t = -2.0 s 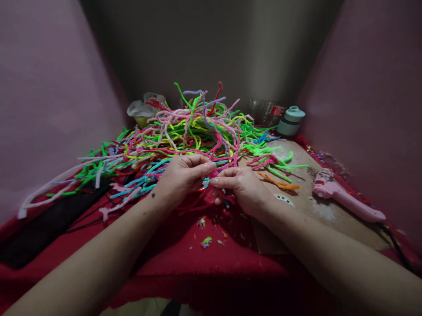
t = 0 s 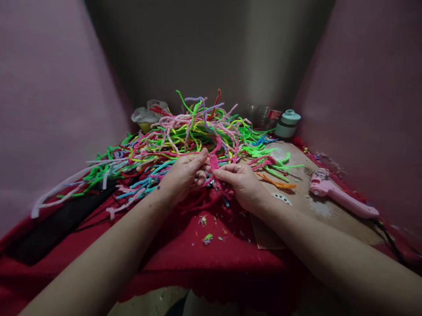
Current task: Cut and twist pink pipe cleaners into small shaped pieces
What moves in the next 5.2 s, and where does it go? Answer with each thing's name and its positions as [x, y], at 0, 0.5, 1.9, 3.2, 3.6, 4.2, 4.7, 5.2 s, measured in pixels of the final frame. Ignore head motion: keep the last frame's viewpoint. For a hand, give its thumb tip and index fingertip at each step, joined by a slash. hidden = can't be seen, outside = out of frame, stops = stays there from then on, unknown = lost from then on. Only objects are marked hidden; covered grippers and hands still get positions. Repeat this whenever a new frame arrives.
folded pink pipe cleaner piece: [214, 164] [218, 167] [224, 159] [233, 155] [220, 164] [217, 163] stops
left hand: [213, 153]/[211, 168] [217, 173]/[212, 174] [230, 180]/[224, 182] [232, 185]/[223, 190] [220, 173]/[216, 168] [216, 176]/[214, 176] [217, 179]/[215, 177] [217, 171]/[215, 170]
right hand: [213, 171]/[218, 182] [220, 164]/[218, 174] [219, 169]/[225, 175] [224, 160]/[231, 169] [216, 175]/[221, 183] [220, 175]/[218, 184] [221, 175]/[224, 183] [219, 174]/[222, 182]

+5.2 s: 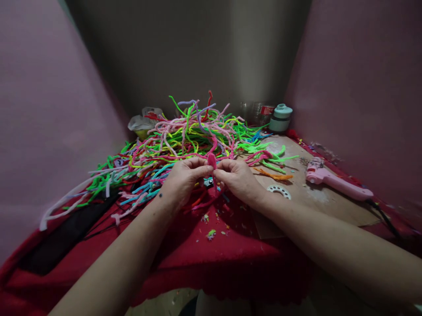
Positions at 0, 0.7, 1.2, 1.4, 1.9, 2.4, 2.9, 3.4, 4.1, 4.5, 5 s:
folded pink pipe cleaner piece: [212, 162] [208, 163] [207, 163] [211, 164] [213, 165] [222, 159] [223, 164] [218, 165] [215, 159] [214, 164] [211, 160]
left hand: [214, 169]/[212, 168] [212, 172]/[214, 169] [216, 169]/[216, 168] [216, 166]/[216, 169] [209, 157]/[211, 163] [210, 157]/[208, 163] [222, 173]/[216, 180] [218, 170]/[211, 175] [213, 168]/[214, 170] [215, 167]/[216, 165] [213, 171]/[213, 168]
right hand: [216, 172]/[220, 179] [214, 171]/[217, 179] [212, 175]/[215, 184] [214, 176]/[223, 183] [211, 172]/[218, 181] [216, 165]/[219, 168] [220, 155]/[219, 165] [219, 153]/[222, 167] [218, 163]/[215, 158] [216, 162]/[219, 165] [209, 170]/[216, 168]

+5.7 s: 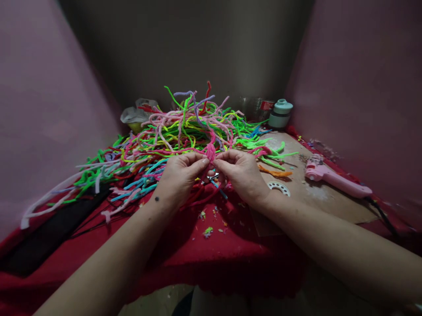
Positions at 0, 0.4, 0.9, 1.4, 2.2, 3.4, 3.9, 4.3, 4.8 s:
folded pink pipe cleaner piece: [211, 154] [214, 151] [215, 153] [214, 153] [213, 153] [219, 152] [221, 151] [222, 155] [222, 156]
left hand: [214, 161]/[213, 164] [212, 161]/[215, 165] [212, 162]/[214, 163] [212, 164]/[215, 167] [209, 168]/[215, 168] [210, 165]/[212, 163] [216, 164]/[212, 164] [216, 166]/[211, 154] [210, 163]/[213, 165]

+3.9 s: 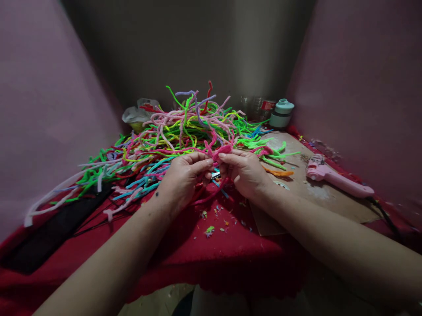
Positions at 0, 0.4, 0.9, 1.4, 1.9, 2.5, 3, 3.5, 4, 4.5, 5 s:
folded pink pipe cleaner piece: [223, 150] [224, 154] [224, 156] [224, 154] [224, 157] [229, 152] [225, 156] [226, 155] [228, 149] [247, 135] [263, 149]
left hand: [218, 163]/[214, 163] [217, 166]/[213, 153] [211, 162]/[215, 164] [214, 160]/[214, 169] [211, 168]/[210, 174] [200, 150]/[208, 156] [215, 172]/[214, 186] [213, 167]/[212, 175] [208, 164]/[205, 169] [244, 142]/[235, 153] [262, 153]/[250, 156]
right hand: [219, 157]/[221, 159] [214, 160]/[217, 159] [216, 162]/[219, 167] [216, 160]/[217, 165] [216, 163]/[218, 170] [216, 158]/[223, 167] [214, 163]/[216, 169] [215, 158]/[219, 164] [219, 149]/[225, 164] [199, 183]/[221, 195] [199, 180]/[215, 193]

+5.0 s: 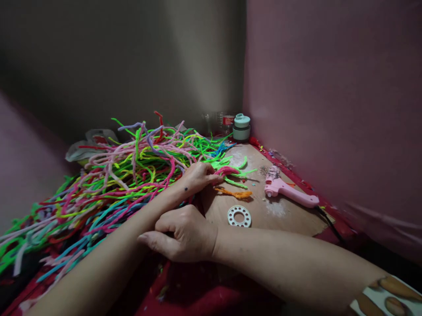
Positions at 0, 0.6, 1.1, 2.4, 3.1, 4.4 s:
folded pink pipe cleaner piece: [225, 171] [221, 148] [224, 186] stops
folded pink pipe cleaner piece: [231, 172] [224, 150] [228, 188] stops
left hand: [223, 178]/[214, 181] [214, 159]/[210, 169] [222, 174]/[218, 176] [231, 167]/[230, 170] [215, 160]/[218, 156] [220, 165]/[215, 166]
right hand: [138, 243]/[167, 246] [133, 250]/[165, 249] [126, 259]/[160, 253] [116, 285]/[140, 272] [113, 282]/[139, 272] [116, 280]/[145, 272]

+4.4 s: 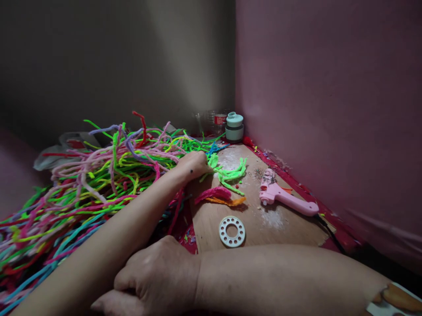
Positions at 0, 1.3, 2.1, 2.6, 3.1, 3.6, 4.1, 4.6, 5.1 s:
long pink pipe cleaner: hidden hidden [154, 229] [144, 259] [165, 222] [167, 217] [166, 308] outside outside
left hand: [211, 170]/[206, 171] [201, 161]/[200, 165] [127, 228]/[129, 228] [130, 232]/[131, 238] [129, 246]/[129, 252] [129, 256]/[119, 267] [120, 227]/[139, 204] [129, 220]/[125, 228] [129, 215]/[120, 227]
right hand: outside/[118, 311] outside/[127, 311] [96, 310]/[136, 307] [132, 210]/[137, 215] [173, 170]/[172, 170] [178, 167]/[177, 170] [142, 217]/[130, 234] [126, 239]/[135, 231] [130, 236]/[131, 234]

